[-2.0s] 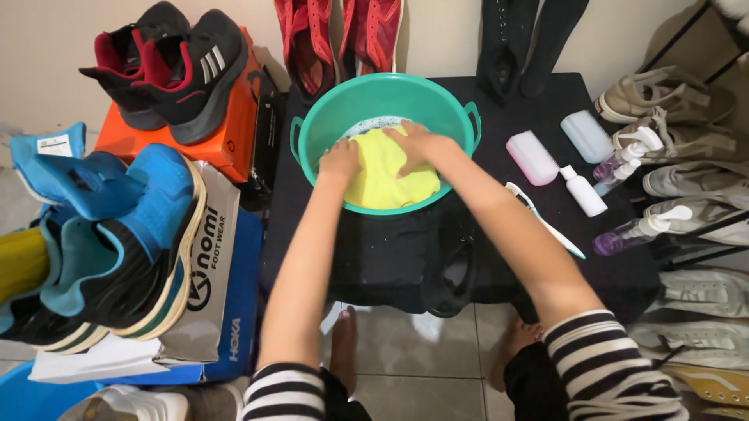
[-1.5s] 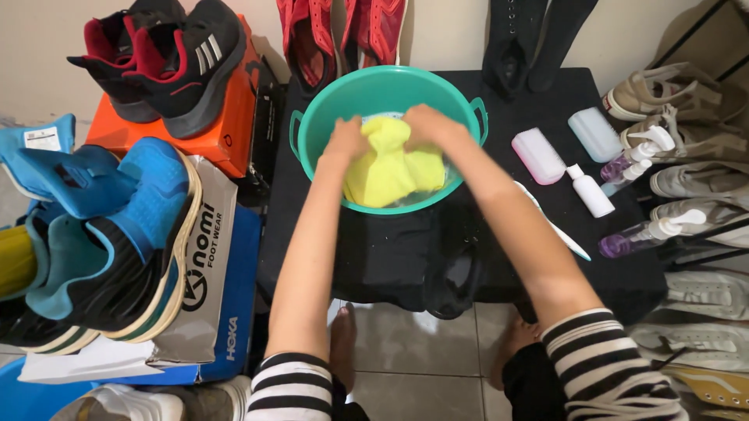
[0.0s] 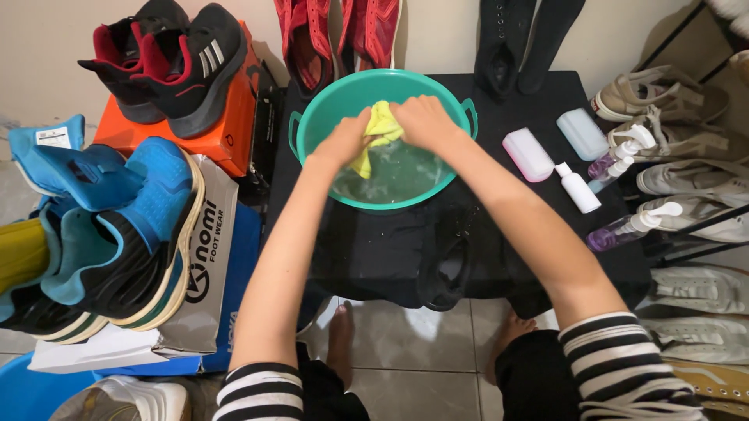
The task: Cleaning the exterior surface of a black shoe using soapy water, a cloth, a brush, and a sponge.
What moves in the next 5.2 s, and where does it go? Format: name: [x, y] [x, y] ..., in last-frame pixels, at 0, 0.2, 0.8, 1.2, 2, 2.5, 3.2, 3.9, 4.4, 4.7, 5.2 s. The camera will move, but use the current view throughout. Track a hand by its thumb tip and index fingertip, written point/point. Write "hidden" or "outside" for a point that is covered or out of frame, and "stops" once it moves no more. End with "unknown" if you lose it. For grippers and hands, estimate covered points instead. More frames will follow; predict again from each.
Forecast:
yellow cloth: [378, 129] [381, 133] [388, 137] [387, 126] [382, 128] [386, 140] [380, 125] [376, 132] [382, 163] [379, 155] [389, 131]
left hand: [377, 139]/[370, 121] [373, 137]/[364, 129] [385, 180]/[371, 103] [368, 130]/[366, 130] [360, 130]/[368, 99] [378, 147]/[375, 144] [363, 110]/[366, 111] [374, 121]/[373, 127] [400, 158]/[396, 155] [391, 153]/[393, 146] [385, 105]/[380, 117]
right hand: [406, 129]/[402, 115] [407, 124]/[401, 116] [384, 135]/[396, 139] [389, 153]/[391, 149] [385, 153]/[398, 147] [399, 141]/[405, 135] [390, 90]/[382, 127] [383, 159]/[399, 153] [390, 125]/[394, 120] [390, 118]/[394, 114] [407, 95]/[379, 145]

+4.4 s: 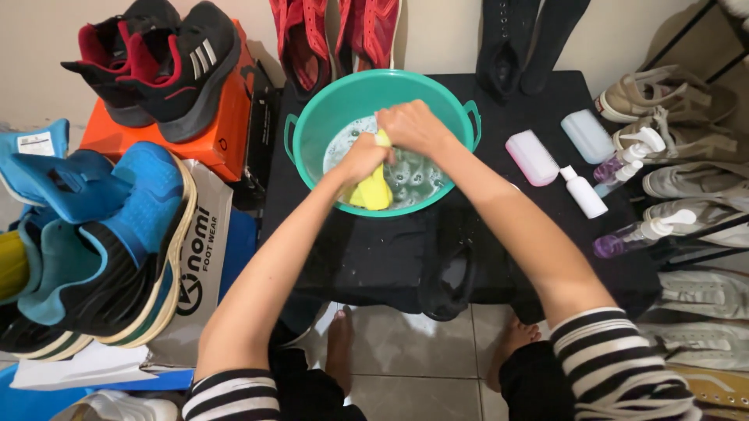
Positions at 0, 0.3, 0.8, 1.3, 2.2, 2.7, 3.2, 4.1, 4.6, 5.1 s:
yellow cloth: [377, 164] [374, 156] [383, 132] [385, 130] [376, 137] [395, 141] [390, 132] stops
left hand: [394, 159]/[391, 156] [385, 154]/[388, 147] [378, 106]/[373, 118] [374, 141]/[374, 126] [373, 150]/[364, 121] [371, 110]/[398, 89] [397, 151]/[390, 146] [355, 129]/[360, 93] [374, 120]/[371, 126] [396, 157]/[391, 159]
right hand: [384, 125]/[389, 121] [385, 118]/[388, 114] [401, 96]/[373, 146] [387, 145]/[404, 136] [391, 148]/[397, 140] [394, 168]/[399, 179] [400, 114]/[405, 115] [378, 149]/[396, 152] [392, 159]/[407, 158] [384, 119]/[393, 118]

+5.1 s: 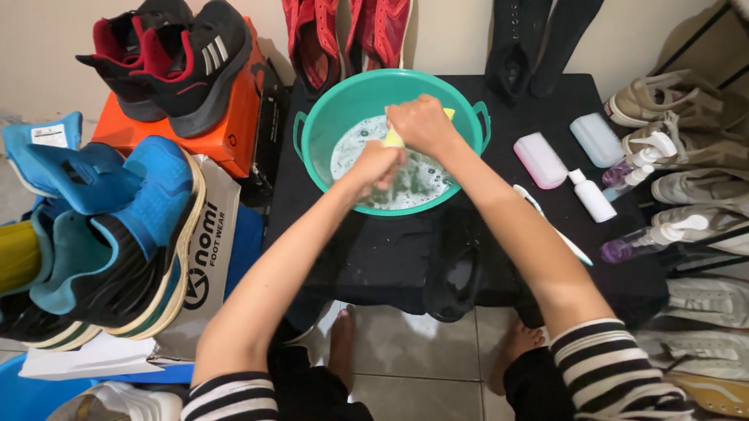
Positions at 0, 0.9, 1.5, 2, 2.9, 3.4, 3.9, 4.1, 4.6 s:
yellow cloth: [396, 136] [399, 129] [402, 105] [391, 117] [415, 115] [387, 123] [392, 128] [391, 137] [400, 128]
left hand: [403, 158]/[398, 160] [384, 112]/[403, 93] [395, 130]/[386, 129] [378, 139]/[371, 136] [405, 150]/[400, 151] [377, 139]/[373, 136] [382, 137]/[379, 121] [391, 145]/[382, 142] [401, 144]/[390, 136]
right hand: [391, 119]/[401, 118] [387, 146]/[405, 143] [384, 99]/[387, 100] [384, 132]/[385, 118] [395, 115]/[397, 117] [394, 133]/[394, 112] [392, 146]/[405, 132] [407, 125]/[405, 116] [405, 109]/[405, 108]

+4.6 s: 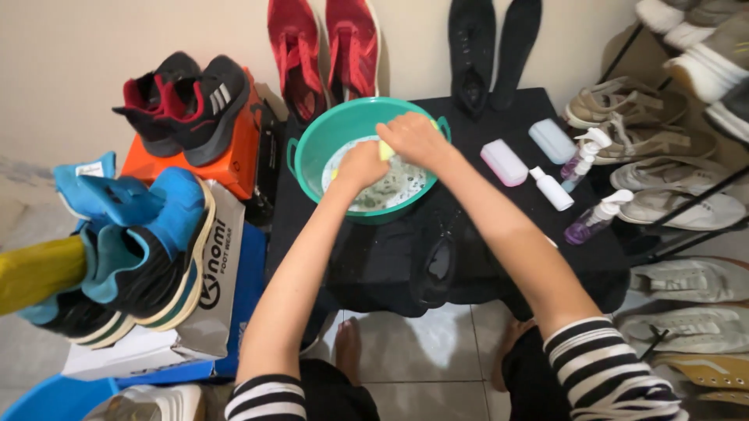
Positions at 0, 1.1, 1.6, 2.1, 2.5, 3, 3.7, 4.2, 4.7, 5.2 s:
yellow cloth: [385, 149] [374, 145] [377, 154] [364, 143] [354, 160] [374, 163] [375, 159] [364, 161] [349, 160] [356, 157]
left hand: [387, 162]/[378, 157] [368, 154]/[358, 148] [390, 171]/[382, 170] [360, 157]/[355, 165] [362, 167]/[347, 158] [347, 164]/[354, 152] [317, 164]/[336, 149] [344, 160]/[352, 143] [352, 153]/[329, 144] [338, 159]/[340, 157]
right hand: [387, 132]/[387, 131] [386, 150]/[397, 143] [388, 140]/[389, 133] [371, 161]/[389, 149] [377, 188]/[381, 169] [412, 157]/[403, 161] [416, 147]/[419, 136] [357, 153]/[364, 129] [355, 148]/[355, 149] [381, 129]/[377, 139]

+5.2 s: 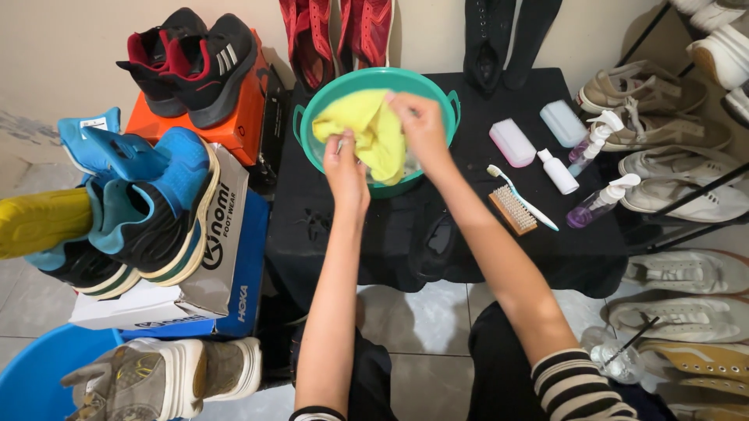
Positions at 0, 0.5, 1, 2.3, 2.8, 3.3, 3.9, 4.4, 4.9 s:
yellow cloth: [365, 131] [364, 130] [394, 150] [419, 172] [424, 165] [420, 166] [379, 163] [376, 156] [420, 180]
left hand: [346, 133]/[348, 131] [285, 144]/[320, 115] [305, 141]/[372, 132] [394, 197]/[365, 163] [430, 211]/[396, 175] [443, 179]/[401, 145] [392, 174]/[387, 156] [358, 168]/[371, 153] [381, 168]/[389, 139]
right hand: [392, 102]/[388, 112] [460, 84]/[437, 82] [452, 73]/[421, 67] [488, 138]/[490, 131] [451, 119]/[451, 108] [422, 114]/[424, 111] [380, 152]/[390, 129] [379, 224]/[361, 188] [452, 131]/[397, 112]

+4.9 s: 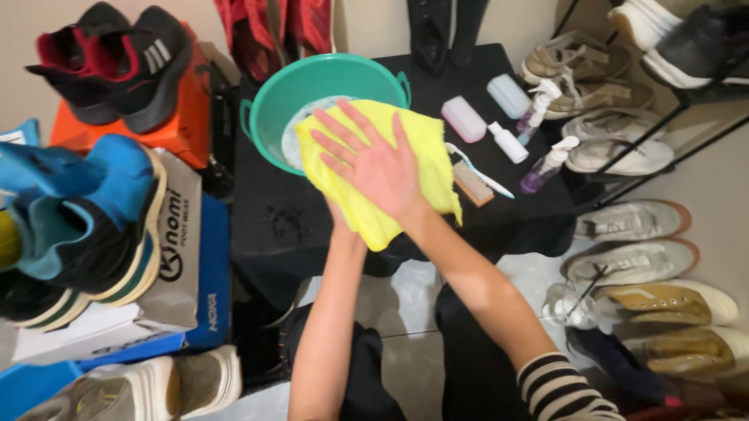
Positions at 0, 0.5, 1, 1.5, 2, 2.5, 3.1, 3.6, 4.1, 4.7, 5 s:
yellow cloth: [377, 166] [343, 155] [330, 144] [364, 147] [363, 153] [396, 122] [375, 165] [450, 133] [400, 188] [397, 156] [498, 118]
black shoe without laces: [398, 217] [398, 217] [398, 217] [398, 217] [398, 217] [398, 217] [398, 217] [398, 217] [400, 232] [405, 222] [407, 182]
left hand: [336, 158]/[341, 128] [348, 183]/[356, 161] [342, 150]/[351, 135] [340, 144]/[349, 135] [345, 148]/[341, 134] [324, 154]/[337, 136] [371, 171]/[386, 160] [388, 206]/[367, 202] [394, 217]/[368, 207] [384, 216]/[378, 216] [383, 210]/[377, 203]
right hand: [401, 114]/[345, 100] [361, 130]/[340, 125] [302, 122]/[287, 102] [329, 113]/[317, 83] [382, 124]/[392, 99] [418, 108]/[445, 85] [378, 157]/[378, 134] [502, 118]/[479, 107] [371, 204]/[380, 185] [419, 165]/[429, 140] [488, 138]/[530, 127]

